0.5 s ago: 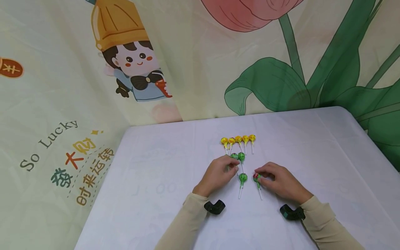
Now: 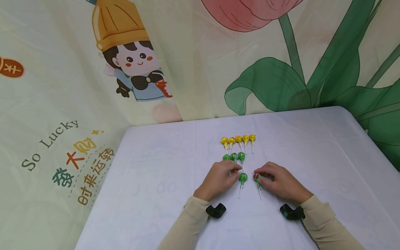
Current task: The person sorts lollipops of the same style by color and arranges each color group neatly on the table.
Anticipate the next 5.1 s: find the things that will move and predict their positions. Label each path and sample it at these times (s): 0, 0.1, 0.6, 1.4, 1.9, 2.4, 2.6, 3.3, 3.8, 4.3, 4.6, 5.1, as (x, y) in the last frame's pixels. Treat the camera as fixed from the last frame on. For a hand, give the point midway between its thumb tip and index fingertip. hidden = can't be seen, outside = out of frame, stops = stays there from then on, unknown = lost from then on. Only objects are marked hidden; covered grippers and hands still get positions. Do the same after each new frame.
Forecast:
green lollipop with red patch: (257, 180) (257, 180) (257, 180) (258, 177) (259, 176) (259, 172) (258, 168) (255, 161) (251, 159) stops
right hand: (244, 175) (244, 175) (245, 175) (246, 172) (247, 171) (247, 165) (247, 162) (243, 155) (240, 153) stops

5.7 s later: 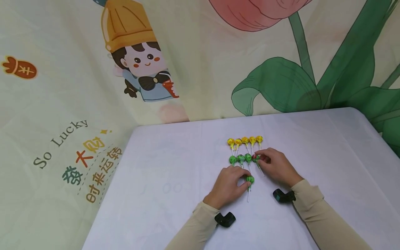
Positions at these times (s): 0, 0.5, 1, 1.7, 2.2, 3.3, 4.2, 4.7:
green lollipop: (250, 182) (250, 182) (250, 181) (250, 179) (250, 177) (251, 166) (256, 158) (259, 154)
left hand: (240, 178) (240, 178) (239, 177) (239, 175) (238, 174) (239, 163) (244, 155) (247, 150)
right hand: (245, 157) (245, 155) (246, 155) (248, 156) (247, 158) (255, 164) (266, 166) (266, 165)

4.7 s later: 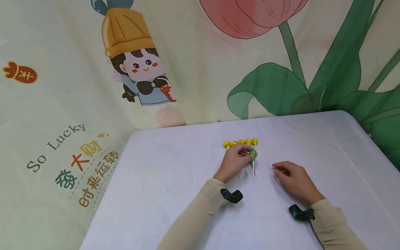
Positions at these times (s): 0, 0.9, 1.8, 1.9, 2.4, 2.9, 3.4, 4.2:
left hand: (242, 152) (248, 151) (248, 152) (248, 153) (249, 154) (248, 153) (245, 152) (220, 153)

